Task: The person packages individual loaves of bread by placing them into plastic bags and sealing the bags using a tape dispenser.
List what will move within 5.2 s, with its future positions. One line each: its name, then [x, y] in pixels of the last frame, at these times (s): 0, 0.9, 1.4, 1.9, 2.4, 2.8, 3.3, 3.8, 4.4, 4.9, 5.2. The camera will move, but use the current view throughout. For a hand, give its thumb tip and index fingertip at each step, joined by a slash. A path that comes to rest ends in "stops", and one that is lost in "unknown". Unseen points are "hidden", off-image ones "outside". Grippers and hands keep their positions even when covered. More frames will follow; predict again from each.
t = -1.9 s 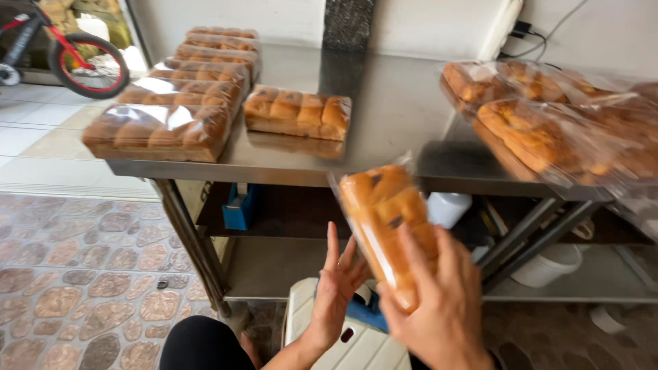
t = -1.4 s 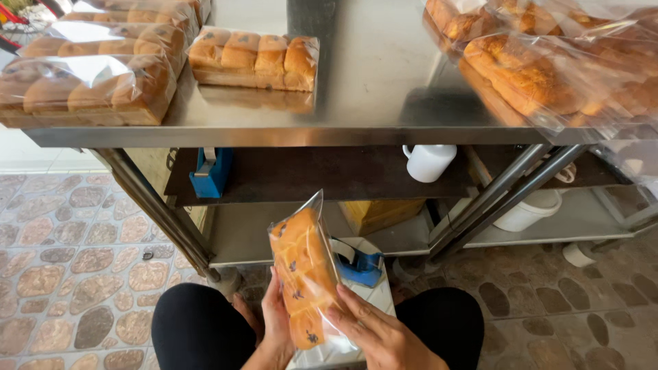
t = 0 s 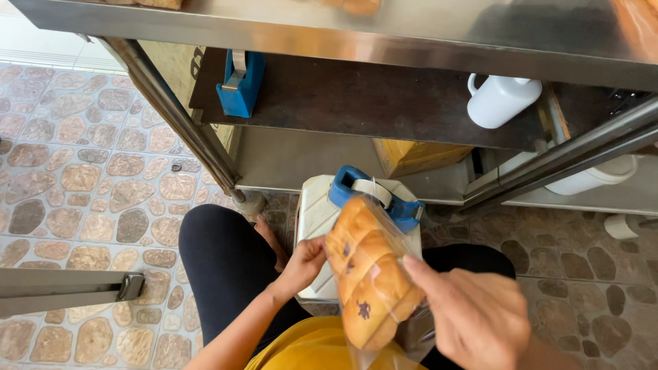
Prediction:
bagged raisin bread loaf: [370, 272] [331, 244] [360, 248] [360, 253] [365, 253] [359, 253] stops
left hand: [334, 248]/[340, 250] [289, 207]/[323, 196] [313, 240]/[315, 230] [323, 236]/[316, 229] [342, 232]/[343, 223] [374, 245]/[368, 245] [375, 246]/[369, 246] [374, 246]/[367, 247] [362, 247]/[360, 244] [328, 231]/[329, 228] [329, 231]/[329, 229]
right hand: [431, 272]/[416, 258] [404, 255]/[397, 259] [415, 252]/[409, 252] [406, 251]/[408, 249] [405, 253]/[402, 253] [421, 217]/[421, 207] [429, 220]/[430, 224] [420, 224]/[430, 225] [402, 249]/[405, 250] [430, 201]/[429, 202] [428, 203]/[424, 195]

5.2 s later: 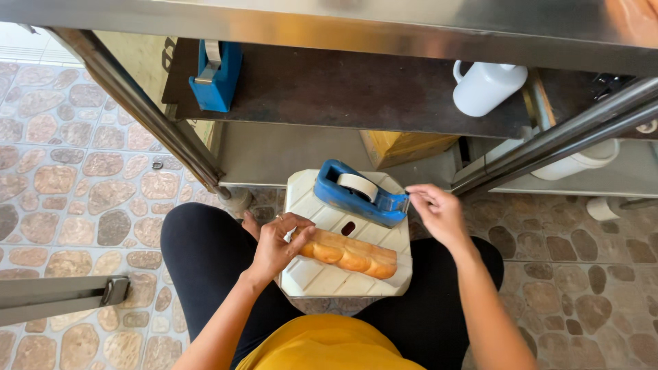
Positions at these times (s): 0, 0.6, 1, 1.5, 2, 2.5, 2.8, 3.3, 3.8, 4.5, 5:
bagged raisin bread loaf: [344, 253] [345, 251] [345, 251] [345, 250] [342, 253] [339, 253] [340, 253] [344, 252] [368, 263] [345, 231] [343, 234]
left hand: [313, 230]/[313, 228] [314, 228]/[314, 227] [313, 229]/[314, 228] [313, 227]/[314, 228] [310, 229]/[311, 229] [307, 230]/[309, 229] [302, 229]/[277, 208] [291, 226]/[288, 199] [316, 228]/[342, 263] [319, 226]/[314, 209] [318, 240]/[328, 233]
right hand: [413, 197]/[408, 188] [381, 195]/[380, 192] [408, 205]/[411, 207] [410, 216]/[415, 211] [335, 235]/[342, 228] [333, 221]/[335, 219] [350, 236]/[359, 246] [402, 261]/[383, 254] [404, 218]/[395, 219] [382, 232]/[392, 204] [371, 244]/[368, 238]

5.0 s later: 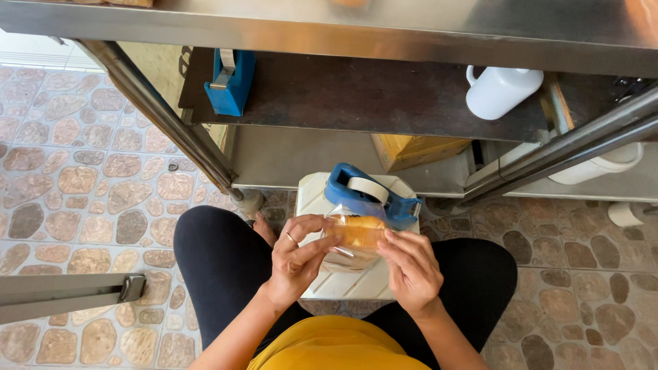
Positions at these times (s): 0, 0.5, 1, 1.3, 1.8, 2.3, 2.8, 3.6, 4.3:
bagged raisin bread loaf: [356, 238] [357, 251] [358, 254] [355, 255] [355, 246] [345, 245] [349, 247] [358, 244] [365, 274]
left hand: [331, 243]/[341, 237] [348, 268]/[371, 256] [367, 270]/[374, 261] [363, 270]/[372, 260] [364, 267]/[370, 255] [356, 268]/[356, 268] [356, 271]/[364, 265] [345, 255]/[342, 259] [349, 266]/[368, 267]
right hand: [384, 248]/[380, 243] [389, 272]/[378, 264] [403, 201]/[407, 210] [440, 217]/[440, 219] [446, 202]/[454, 205] [349, 241]/[376, 249] [370, 255]/[383, 242] [383, 245]/[384, 245] [375, 260]/[375, 265]

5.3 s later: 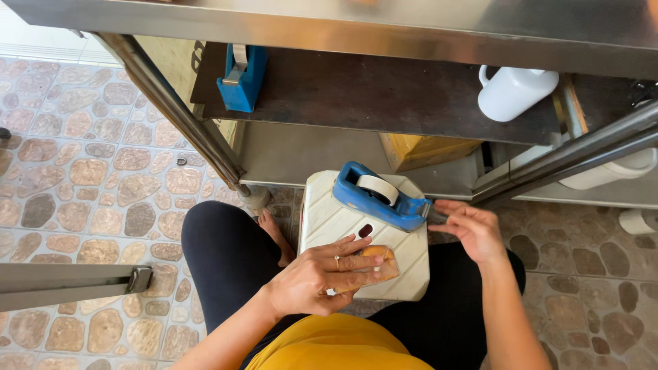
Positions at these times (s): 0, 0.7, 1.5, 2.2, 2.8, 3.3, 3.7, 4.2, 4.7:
bagged raisin bread loaf: [365, 266] [368, 273] [361, 253] [321, 220] [326, 222] [326, 228] [328, 222] [327, 223] [320, 228]
left hand: [352, 283]/[381, 274] [350, 287]/[375, 245] [345, 273]/[353, 285] [306, 234]/[297, 209] [362, 271]/[373, 258] [352, 274]/[376, 270] [352, 277]/[372, 259] [356, 276]/[374, 257] [349, 285]/[358, 264]
right hand: [449, 218]/[447, 222] [420, 244]/[427, 245] [392, 264]/[411, 254] [367, 257]/[361, 247] [393, 232]/[396, 224] [433, 212]/[435, 216] [428, 220]/[431, 209] [374, 279]/[382, 287] [347, 278]/[364, 269]

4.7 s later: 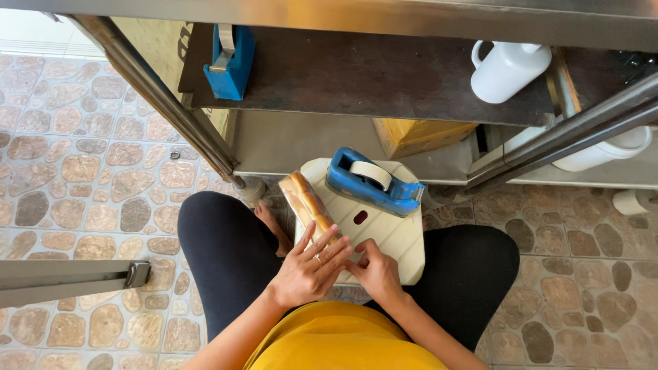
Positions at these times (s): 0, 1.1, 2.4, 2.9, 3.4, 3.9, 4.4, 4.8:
bagged raisin bread loaf: [313, 214] [330, 207] [332, 213] [327, 212] [330, 217] [331, 248] [327, 177] outside
left hand: [344, 269]/[351, 248] [359, 261]/[369, 242] [350, 262]/[373, 263] [349, 270]/[366, 244] [294, 191]/[301, 186] [302, 217]/[294, 222] [253, 221]/[252, 210] [258, 218]/[256, 208]
right hand: [343, 264]/[359, 255] [406, 190]/[414, 176] [389, 247]/[397, 254] [355, 260]/[366, 257] [353, 261]/[366, 226] [325, 291]/[333, 227] [346, 222]/[317, 125] outside

